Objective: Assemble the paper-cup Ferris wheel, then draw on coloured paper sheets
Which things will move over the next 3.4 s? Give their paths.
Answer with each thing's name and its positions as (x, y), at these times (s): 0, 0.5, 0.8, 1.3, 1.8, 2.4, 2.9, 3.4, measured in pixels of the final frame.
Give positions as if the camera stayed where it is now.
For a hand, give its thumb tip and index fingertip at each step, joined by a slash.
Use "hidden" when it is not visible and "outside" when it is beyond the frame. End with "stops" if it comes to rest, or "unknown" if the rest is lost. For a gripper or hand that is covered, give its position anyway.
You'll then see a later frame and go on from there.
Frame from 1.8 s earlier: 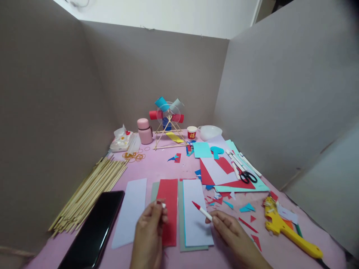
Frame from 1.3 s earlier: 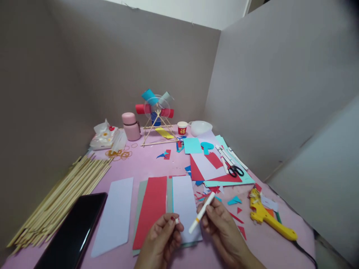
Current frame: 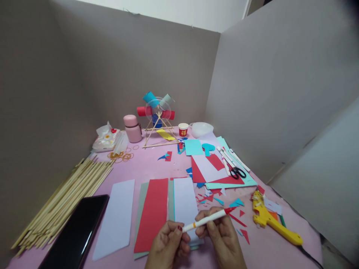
white marker with red tip: (209, 219) (212, 221) (217, 217) (206, 218) (201, 213) (198, 212) (200, 209) (201, 216)
small white marker cap: (183, 229) (162, 200) (154, 188) (143, 172) stops
left hand: (186, 228)/(184, 234) (147, 172)/(146, 171) (149, 183)/(149, 173) (177, 251)/(179, 220) (178, 243)/(177, 215) (175, 238)/(176, 212) unknown
right hand: (210, 221)/(206, 218) (213, 209)/(208, 206) (213, 209)/(211, 206) (201, 219)/(193, 209) (196, 223)/(191, 208) (195, 219)/(189, 204) (194, 219)/(188, 204) (194, 222)/(191, 206)

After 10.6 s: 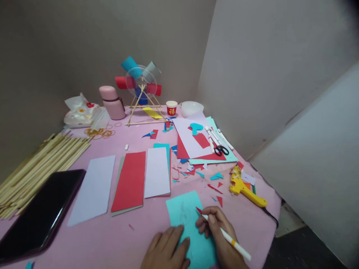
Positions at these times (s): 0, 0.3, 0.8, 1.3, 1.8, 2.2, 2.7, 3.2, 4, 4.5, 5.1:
white marker with red tip: (224, 235) (219, 245) (218, 249) (220, 249) (223, 250) (218, 254) (222, 252) (219, 255) (227, 248) (227, 250) (227, 227)
left hand: (186, 254)/(188, 240) (178, 251)/(184, 232) (183, 256)/(185, 226) (182, 257)/(184, 227) (182, 256)/(185, 226) (182, 254)/(185, 226) (182, 256)/(185, 226) (182, 256)/(186, 225) (183, 256)/(185, 225) (184, 256)/(185, 224) (182, 265)/(178, 226)
right hand: (207, 215)/(202, 223) (202, 232)/(206, 238) (203, 236)/(205, 244) (205, 238)/(207, 245) (206, 238)/(209, 244) (202, 242)/(201, 249) (206, 240)/(209, 246) (203, 243)/(202, 251) (208, 237)/(212, 243) (209, 239)/(212, 245) (211, 212)/(208, 213)

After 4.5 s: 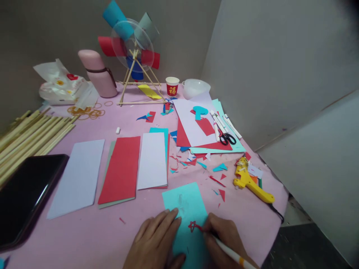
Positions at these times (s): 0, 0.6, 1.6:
white marker with red tip: (227, 250) (228, 225) (233, 194)
light turquoise paper sheet: (188, 223) (188, 221) (198, 186)
left hand: (179, 250)/(181, 219) (176, 262)/(174, 221) (144, 223)/(143, 221)
right hand: (207, 236)/(210, 242) (212, 208)/(207, 207) (213, 177)/(218, 178)

